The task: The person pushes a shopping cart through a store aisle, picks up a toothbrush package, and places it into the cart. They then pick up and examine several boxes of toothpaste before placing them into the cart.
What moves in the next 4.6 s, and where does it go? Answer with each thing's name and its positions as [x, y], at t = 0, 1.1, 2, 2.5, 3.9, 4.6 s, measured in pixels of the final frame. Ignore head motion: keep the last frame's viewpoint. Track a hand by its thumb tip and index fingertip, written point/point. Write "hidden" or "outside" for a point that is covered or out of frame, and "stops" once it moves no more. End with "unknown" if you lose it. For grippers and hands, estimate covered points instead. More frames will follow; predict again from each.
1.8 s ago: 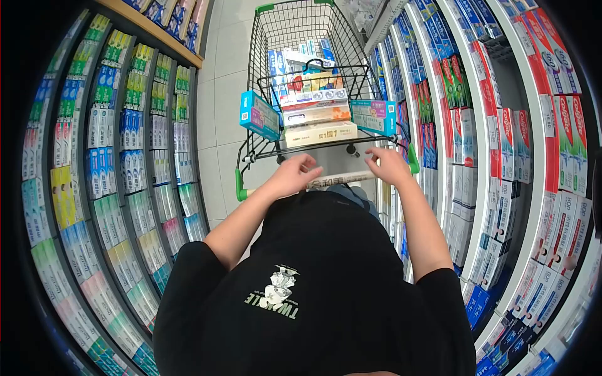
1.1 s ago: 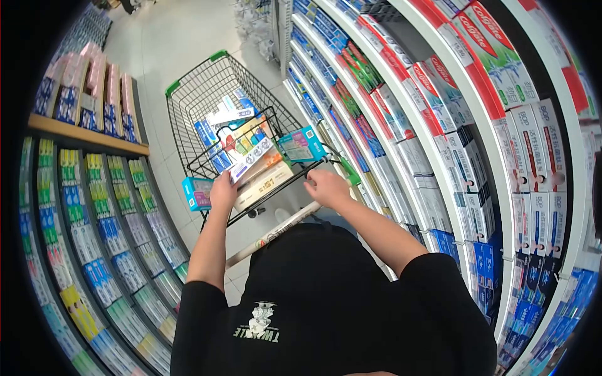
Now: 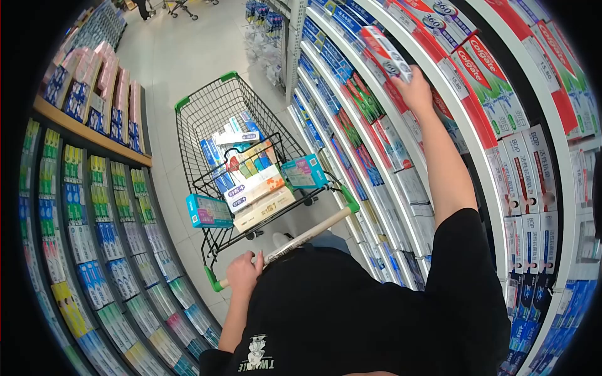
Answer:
shopping cart with green trim: [246, 169] [249, 172] [243, 182] [241, 185] [256, 179] [248, 161]
red and silver Colgate 360 toothpaste box: [386, 55] [386, 64] [392, 68] [392, 68] [392, 68] [387, 63]
left hand: [260, 253]/[251, 262] [259, 253]/[251, 261] [260, 253]/[255, 259] [244, 217]/[234, 215] [242, 247]/[233, 245] [230, 228]/[226, 228]
right hand: [393, 78]/[409, 69] [391, 76]/[409, 61] [434, 115]/[445, 110] [310, 218]/[310, 211] [318, 203]/[323, 207] [397, 79]/[410, 68]

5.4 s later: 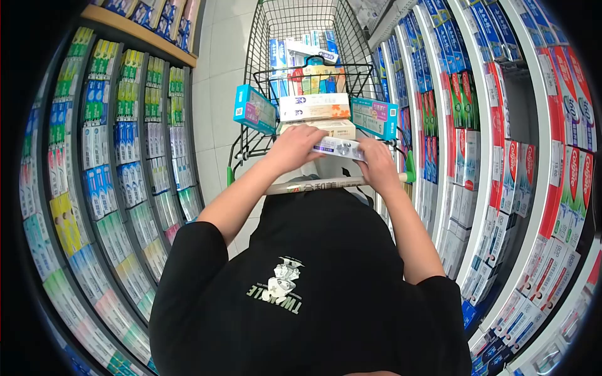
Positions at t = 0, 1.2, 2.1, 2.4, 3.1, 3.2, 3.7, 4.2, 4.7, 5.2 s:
shopping cart with green trim: [312, 89] [349, 110] [352, 182] [348, 192] [336, 194] [335, 194] [344, 192] [354, 188] [353, 194] [348, 194]
red and silver Colgate 360 toothpaste box: [337, 148] [330, 166] stops
red, white and teal Colgate toothpaste box: [526, 177] [526, 177] [523, 180] [523, 180] [332, 198] [328, 191] [329, 178] [338, 195] stops
left hand: [323, 153]/[325, 131] [327, 174]/[317, 159] [339, 241]/[332, 224] [335, 245]/[331, 230] stops
right hand: [359, 159]/[361, 144] [370, 182]/[375, 185] [512, 190]/[523, 185] [512, 192]/[513, 190] [361, 214]/[361, 210] [351, 203]/[350, 200] [341, 195]/[344, 187] [361, 211]/[364, 201] [493, 254]/[509, 256] [488, 267]/[501, 269]

